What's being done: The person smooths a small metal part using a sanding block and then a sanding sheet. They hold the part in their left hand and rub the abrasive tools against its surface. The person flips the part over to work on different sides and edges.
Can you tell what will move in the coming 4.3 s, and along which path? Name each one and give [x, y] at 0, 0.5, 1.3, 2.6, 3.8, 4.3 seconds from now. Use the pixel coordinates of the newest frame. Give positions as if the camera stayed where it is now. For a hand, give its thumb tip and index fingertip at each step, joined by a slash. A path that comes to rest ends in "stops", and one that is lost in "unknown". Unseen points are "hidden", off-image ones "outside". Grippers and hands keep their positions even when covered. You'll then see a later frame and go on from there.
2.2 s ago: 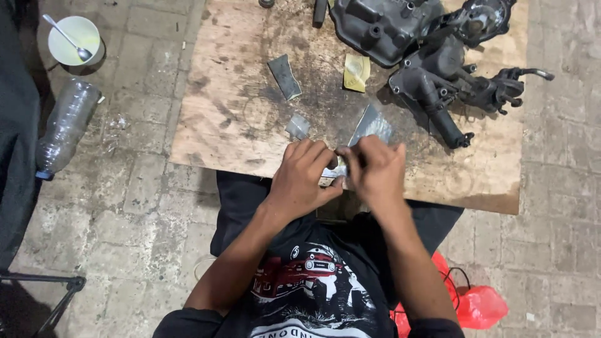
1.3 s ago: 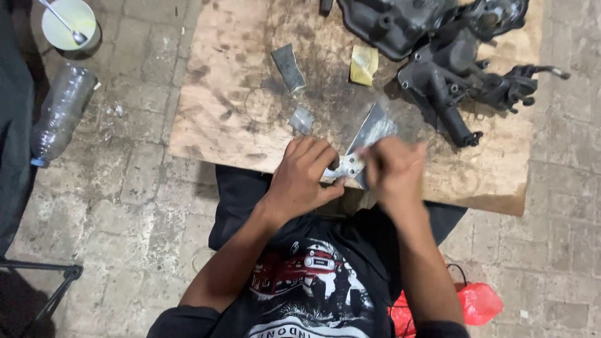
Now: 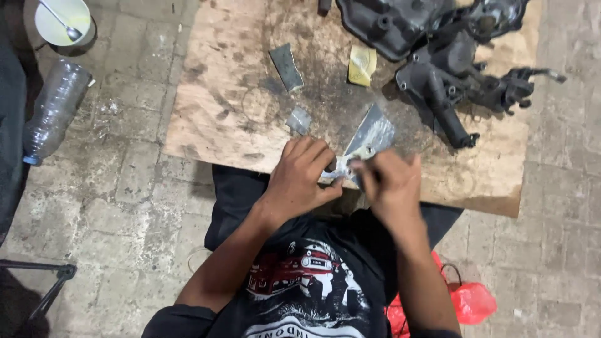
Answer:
small dark sanding piece: [366, 172] [365, 170] [383, 152] [367, 163] [383, 152] [368, 164]
right hand: [351, 164]/[371, 175] [347, 158]/[363, 171] [363, 139]/[378, 151] [350, 152]/[364, 161] [360, 142]/[375, 154] [347, 153]/[364, 163]

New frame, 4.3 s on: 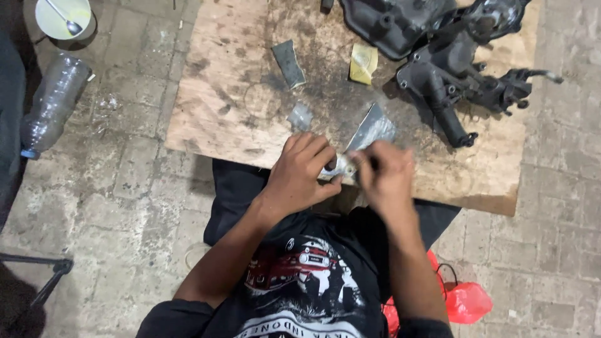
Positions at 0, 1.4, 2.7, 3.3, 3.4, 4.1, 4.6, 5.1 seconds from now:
angled metal bracket with holes: [340, 166] [351, 157] [351, 167] stops
small dark sanding piece: [368, 163] hidden hidden hidden hidden [436, 129] stops
thin silver blade: hidden hidden [421, 158] [376, 152] [374, 153] [368, 161] [372, 157] [372, 154]
left hand: [344, 171]/[327, 169] [361, 183]/[362, 161] [354, 178]/[350, 158] [359, 173]/[351, 156] stops
right hand: [347, 153]/[364, 162] [420, 120]/[423, 118] [409, 160]/[414, 155] [376, 157]/[373, 153] [374, 159]/[371, 153] [371, 165]/[366, 157] [376, 162]/[373, 155] [377, 159]/[373, 153]

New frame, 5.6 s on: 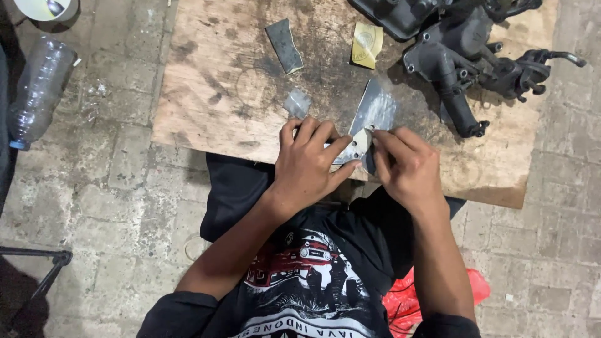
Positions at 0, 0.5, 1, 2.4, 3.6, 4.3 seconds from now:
thin silver blade: [370, 137] [370, 145] [372, 148] [376, 147] [376, 151] [368, 151]
right hand: [377, 143]/[371, 138] [376, 153]/[369, 149] [376, 155]/[373, 153] [381, 156]/[375, 151] [382, 160]/[373, 153] [378, 164]/[371, 157]

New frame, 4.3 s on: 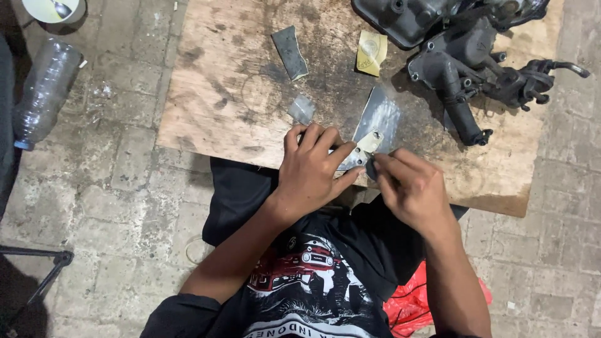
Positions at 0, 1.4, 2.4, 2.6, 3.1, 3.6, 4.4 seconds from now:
angled metal bracket with holes: [354, 158] [354, 158] [349, 153] [350, 152] [350, 148] [344, 147] [343, 147]
thin silver blade: [371, 157] [375, 142] [390, 134] [391, 135] [394, 146] [376, 135] [368, 137]
left hand: [363, 165]/[351, 146] [360, 166]/[350, 147] [349, 167]/[339, 140] [349, 163]/[346, 145] [347, 143]/[338, 133] [336, 130]/[325, 133] [337, 129]/[325, 135]
right hand: [380, 170]/[374, 164] [380, 154]/[373, 148] [401, 142]/[394, 138] [400, 139]/[390, 133] [397, 146]/[398, 137] [386, 137]/[379, 133] [375, 141]/[370, 136]

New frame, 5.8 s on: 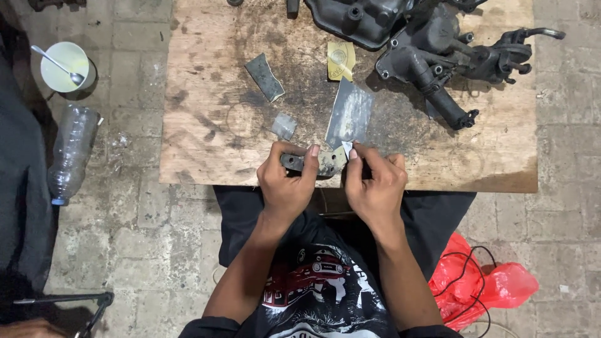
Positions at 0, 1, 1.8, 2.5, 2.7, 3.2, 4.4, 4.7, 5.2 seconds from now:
angled metal bracket with holes: [323, 162] [322, 164] [323, 166] [326, 165] [327, 166] [326, 170] [328, 172] [329, 175] [331, 179]
thin silver blade: [347, 148] [341, 152] [339, 154] [353, 143] [351, 141] [339, 157] [357, 160] [359, 157] [373, 150]
left hand: [313, 147]/[305, 156] [316, 148]/[304, 157] [317, 151]/[305, 158] [317, 150]/[307, 160] [317, 151]/[306, 161] [314, 154]/[307, 165] [318, 160]/[309, 172] [324, 165]/[313, 175] [334, 179]/[323, 183]
right hand: [355, 153]/[350, 149] [348, 159]/[344, 153] [346, 159]/[341, 155] [360, 148]/[355, 144] [358, 145]/[355, 143] [345, 160]/[341, 156] [364, 162]/[362, 154] [368, 157]/[366, 156] [377, 149]/[375, 149]

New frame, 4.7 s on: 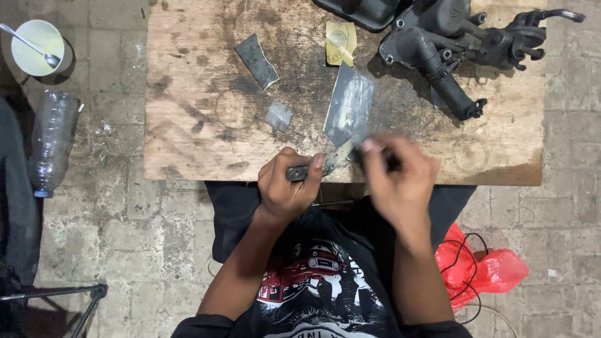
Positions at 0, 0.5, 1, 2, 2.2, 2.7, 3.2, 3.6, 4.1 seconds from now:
angled metal bracket with holes: [327, 164] [329, 169] [329, 170] [318, 163] [314, 180] [306, 171] [300, 142] [286, 144] [299, 146]
thin silver blade: [359, 145] [373, 138] [358, 150] [395, 117] [402, 115] [409, 129] stops
left hand: [321, 154]/[309, 164] [332, 169]/[320, 174] [337, 172]/[328, 172] [311, 153]/[309, 151] [296, 156]/[304, 158] [281, 149]/[289, 145] [284, 132]/[286, 118] [263, 122]/[266, 107] [273, 121]/[288, 123]
right hand: [368, 145]/[367, 144] [378, 136]/[375, 136] [360, 154]/[359, 157] [398, 128]/[400, 120] [380, 135]/[378, 130] [352, 187]/[347, 162] [327, 172]/[343, 123] [377, 112]/[393, 79] [360, 52]/[352, 45]

